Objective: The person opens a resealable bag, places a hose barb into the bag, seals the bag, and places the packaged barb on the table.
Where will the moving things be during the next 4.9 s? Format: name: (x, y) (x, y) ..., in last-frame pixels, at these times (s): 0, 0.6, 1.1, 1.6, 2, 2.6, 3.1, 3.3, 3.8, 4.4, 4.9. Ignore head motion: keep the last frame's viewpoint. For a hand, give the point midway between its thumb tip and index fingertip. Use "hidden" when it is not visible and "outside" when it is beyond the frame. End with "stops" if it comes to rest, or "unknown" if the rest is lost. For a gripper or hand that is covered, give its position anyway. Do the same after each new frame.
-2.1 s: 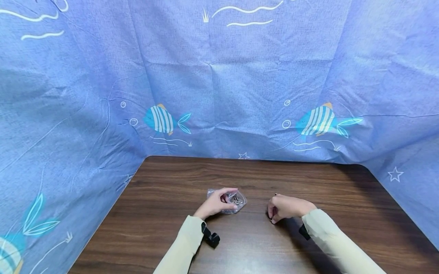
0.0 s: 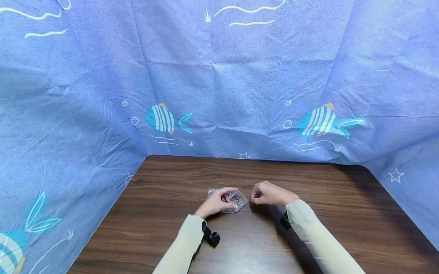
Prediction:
small metal hose barb: (251, 201) (244, 197) (241, 196) hidden hidden hidden hidden hidden hidden hidden hidden
left hand: (238, 199) (238, 200) (238, 200) (238, 198) (235, 190) (238, 191) (240, 194) (240, 199) stops
right hand: (254, 203) (246, 199) (244, 199) (243, 199) (243, 206) (240, 215) (244, 213) (248, 209) (267, 198) (275, 195) (278, 198)

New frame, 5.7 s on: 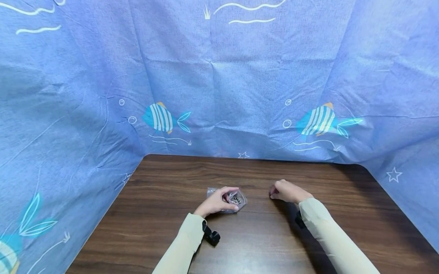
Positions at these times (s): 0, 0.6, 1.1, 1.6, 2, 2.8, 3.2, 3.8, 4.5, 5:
clear resealable plastic bag: (233, 200) (233, 200) (233, 199) (233, 200) (233, 200) (232, 201) (232, 204) (238, 197) (250, 196) (249, 196)
small metal hose barb: (270, 196) (256, 195) (244, 196) (240, 195) hidden hidden hidden hidden hidden hidden
left hand: (238, 200) (238, 200) (238, 200) (238, 200) (238, 200) (237, 190) (238, 192) (237, 180) stops
right hand: (273, 199) (257, 197) (246, 198) (242, 198) (242, 198) (240, 214) (242, 213) (255, 196) (266, 182) (264, 183)

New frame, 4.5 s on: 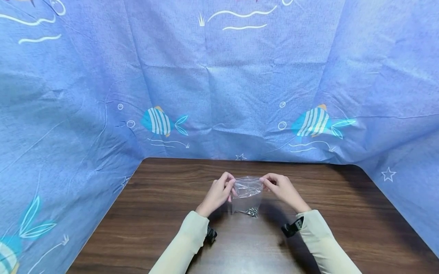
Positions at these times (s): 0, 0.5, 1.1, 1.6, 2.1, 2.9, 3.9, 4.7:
right hand: (261, 183) (260, 184) (259, 184) (255, 185) (255, 186) (251, 186) (250, 188) (259, 185)

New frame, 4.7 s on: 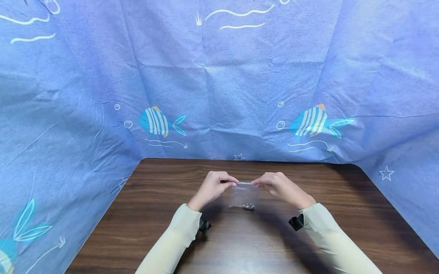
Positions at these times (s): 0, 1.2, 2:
clear resealable plastic bag: (244, 196) (247, 204) (245, 201)

